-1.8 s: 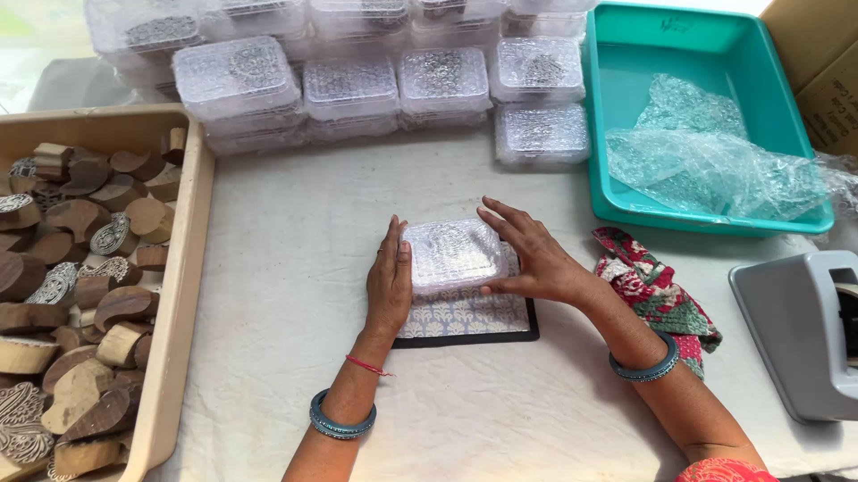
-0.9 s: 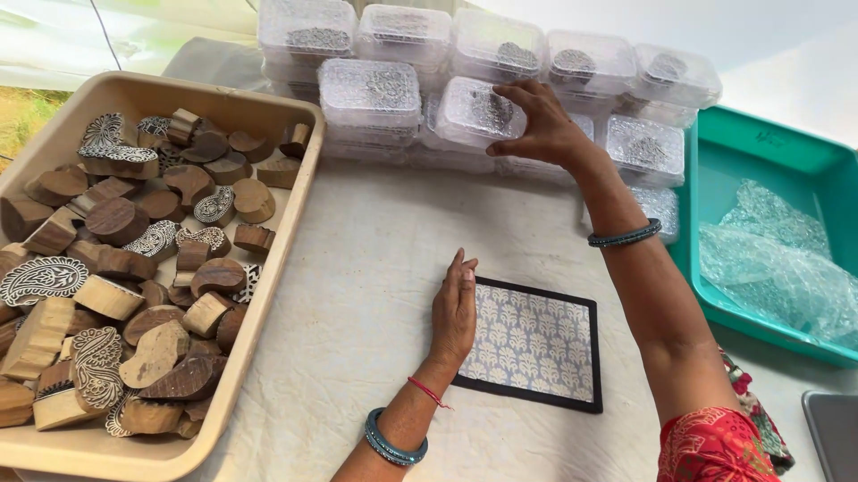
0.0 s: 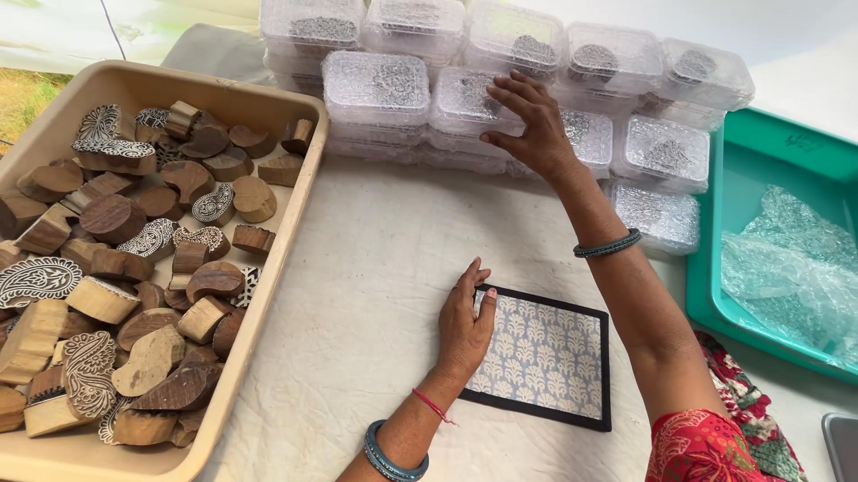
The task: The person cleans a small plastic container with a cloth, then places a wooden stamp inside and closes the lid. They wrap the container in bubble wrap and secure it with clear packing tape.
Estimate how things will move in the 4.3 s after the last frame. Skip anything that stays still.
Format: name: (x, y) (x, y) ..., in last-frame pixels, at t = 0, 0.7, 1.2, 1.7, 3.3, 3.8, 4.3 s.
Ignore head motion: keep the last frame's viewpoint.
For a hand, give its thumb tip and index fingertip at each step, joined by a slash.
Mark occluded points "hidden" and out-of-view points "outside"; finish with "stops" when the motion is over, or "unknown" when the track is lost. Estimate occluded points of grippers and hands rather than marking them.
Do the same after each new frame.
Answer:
left hand: (493, 290)/(478, 259) (502, 314)/(495, 277) (500, 321)/(497, 286) (493, 316)/(489, 280) outside outside outside
right hand: (480, 140)/(484, 95) (580, 368)/(572, 342) (806, 406)/(806, 400) (748, 355)/(754, 348) unknown

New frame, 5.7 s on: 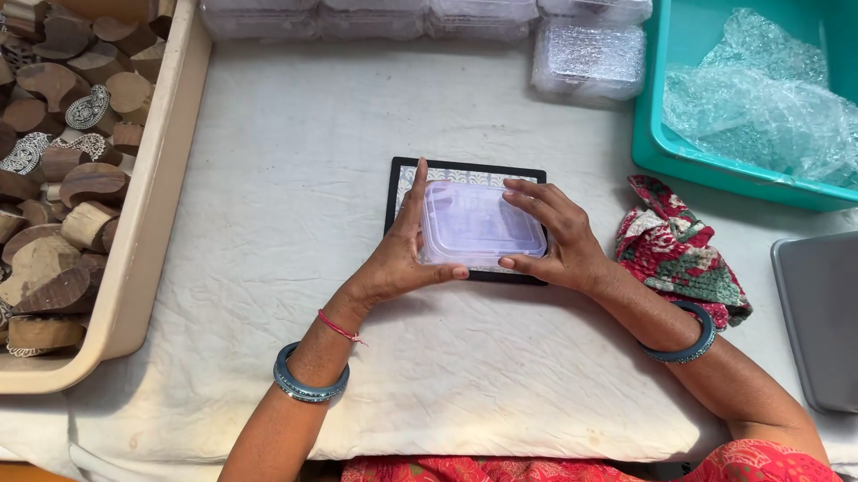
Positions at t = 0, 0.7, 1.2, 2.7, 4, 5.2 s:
clear hinged plastic container: (483, 225) (488, 230) (480, 266) (428, 198) (426, 200) (416, 198)
red and green patterned cloth: (677, 254) (677, 254) (677, 254) (453, 191) (416, 244) (410, 307)
left hand: (467, 280)/(421, 159) (462, 294)/(431, 168) (436, 214)/(458, 223) (396, 189)/(414, 162) (390, 190)/(403, 158) (366, 210)/(375, 173)
right hand: (503, 263)/(504, 196) (542, 196)/(521, 193) (533, 247)/(531, 210) (461, 187)/(450, 161) (440, 275)/(418, 241) (420, 289)/(398, 271)

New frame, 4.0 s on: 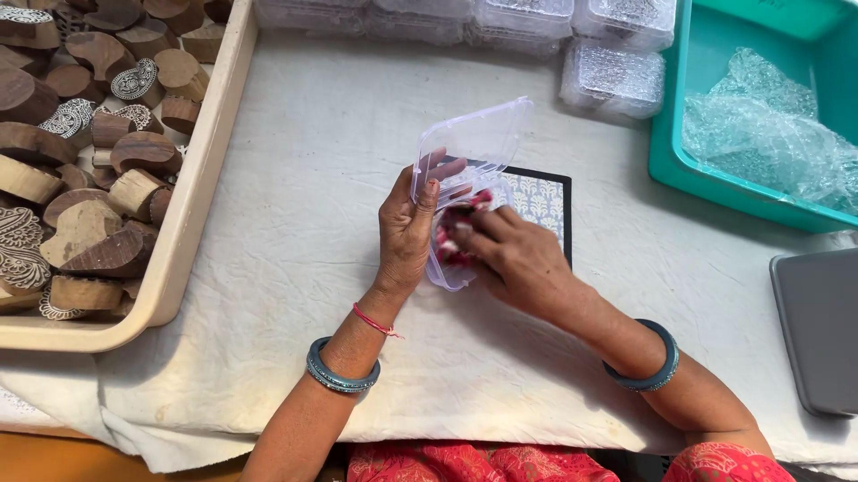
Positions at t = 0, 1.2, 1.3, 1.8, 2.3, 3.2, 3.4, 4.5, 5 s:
clear hinged plastic container: (466, 191) (465, 186) (460, 182) (458, 197) (390, 159) (481, 223) (513, 256) (446, 178) (438, 166)
red and green patterned cloth: (463, 230) (457, 289) (448, 289) (475, 223) (536, 220) (512, 263) (504, 286) (550, 186) (451, 229)
left hand: (434, 178)/(445, 150) (417, 195)/(425, 160) (409, 190)/(418, 156) (416, 186)/(430, 172) (324, 171)/(347, 165) (419, 176)/(443, 157) (455, 197)/(472, 162) (403, 176)/(414, 171) (409, 185)/(418, 162)
right hand: (469, 267)/(451, 232) (453, 278)/(431, 261) (458, 286)/(430, 258) (473, 251)/(469, 209) (554, 223)/(547, 193) (544, 190)/(491, 189) (482, 238)/(457, 222) (551, 188)/(560, 153) (449, 264)/(446, 252)

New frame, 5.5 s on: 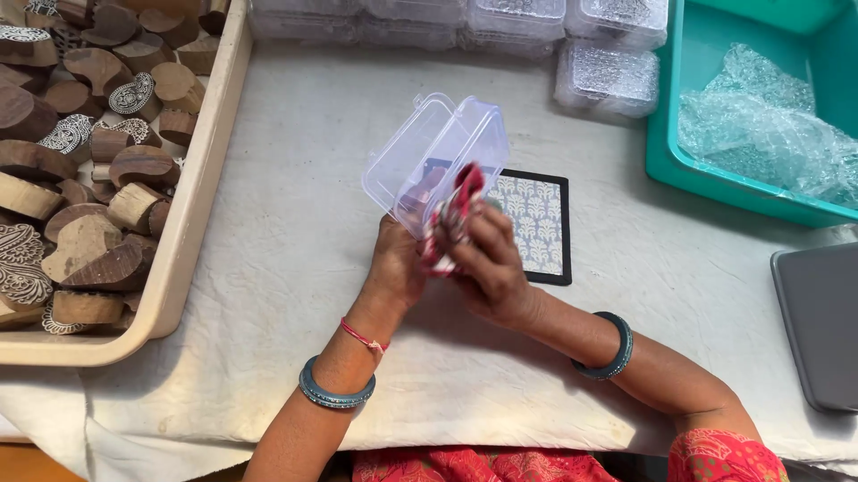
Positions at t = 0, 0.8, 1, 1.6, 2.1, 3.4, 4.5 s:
clear hinged plastic container: (440, 167) (470, 245) (476, 227) (477, 229) (470, 236) (484, 232) (491, 227)
red and green patterned cloth: (453, 225) (489, 215) (459, 228) (468, 255) (507, 217) (477, 248) (469, 222)
left hand: (426, 188)/(440, 169) (443, 219)/(448, 162) (435, 213)/(439, 192) (442, 214)/(441, 190) (434, 205)/(438, 189) (452, 223)/(456, 213) (457, 231)/(457, 208)
right hand: (465, 253)/(455, 223) (514, 231)/(486, 204) (460, 268)/(435, 237) (461, 303)/(441, 287) (527, 219)/(504, 195) (475, 239)/(465, 206) (463, 258)/(447, 210)

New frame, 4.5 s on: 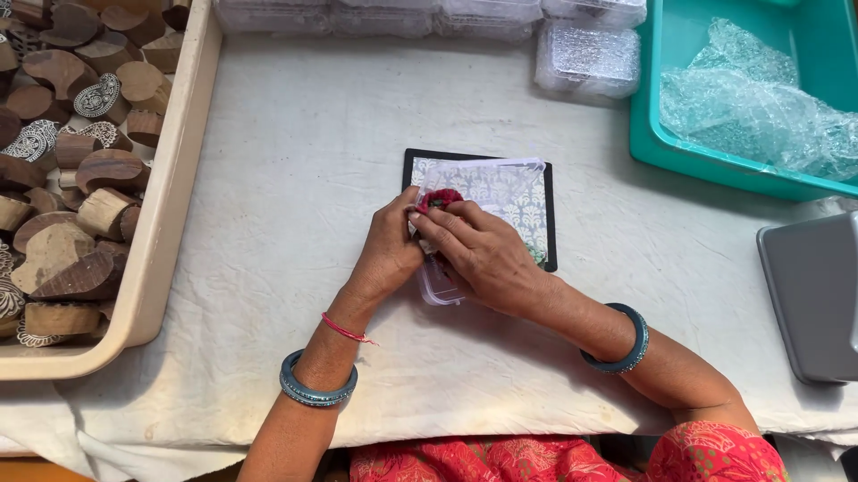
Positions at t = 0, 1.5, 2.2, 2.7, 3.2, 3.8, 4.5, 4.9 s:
clear hinged plastic container: (472, 217) (467, 190) (473, 188) (476, 181) (473, 179) (475, 188) stops
red and green patterned cloth: (445, 214) (501, 202) (554, 246) (666, 252) stops
left hand: (438, 224)/(437, 200) (466, 231)/(422, 162) (468, 231)/(425, 162) (467, 231)/(425, 163) (465, 238)/(424, 169) (408, 202)/(401, 172) (19, 156)/outside (82, 164)/(40, 174)
right hand: (445, 250)/(424, 203) (500, 204)/(484, 180) (525, 214)/(501, 215) (535, 183)/(529, 143) (503, 168)/(512, 144) (534, 199)/(538, 163) (530, 197)/(531, 166) (535, 188)/(535, 170)

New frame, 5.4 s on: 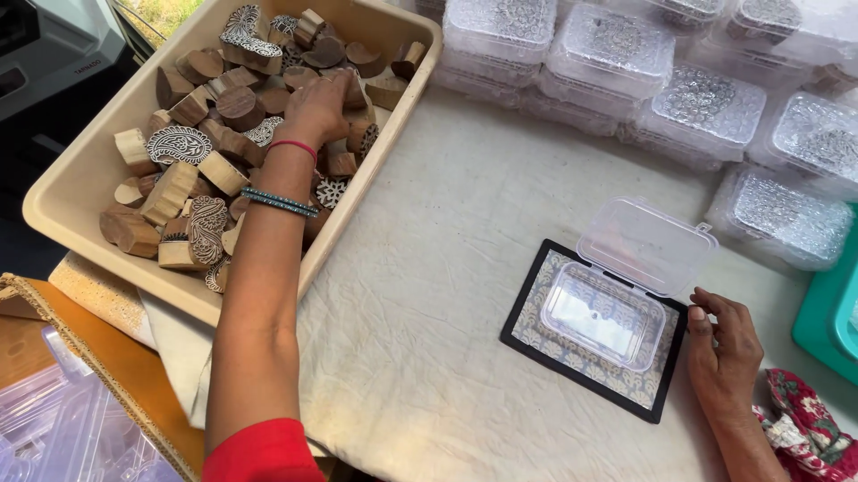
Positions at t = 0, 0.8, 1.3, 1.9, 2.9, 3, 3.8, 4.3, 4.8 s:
red and green patterned cloth: (804, 431) (804, 431) (804, 431) (804, 431) (774, 348) (759, 358) (788, 380) (814, 410) (787, 394)
carved paisley wooden stamp: (350, 91) hidden hidden (607, 272) (698, 374) (690, 386) (743, 398) (767, 382) (752, 360)
left hand: (346, 115)/(344, 69) (361, 120)/(353, 27) (277, 95)/outside (578, 252)/(621, 236) (682, 337)/(721, 343) (691, 342)/(725, 345) (746, 377)/(753, 412) (756, 371)/(758, 395) (746, 364)/(761, 358)
right hand: (697, 307)/(697, 296) (683, 311)/(686, 297) (683, 311)/(687, 294) (749, 390)/(757, 360) (741, 385)/(763, 366) (746, 396)/(765, 377) (821, 387)/(794, 375) (741, 411)/(819, 396) (744, 405)/(807, 377)

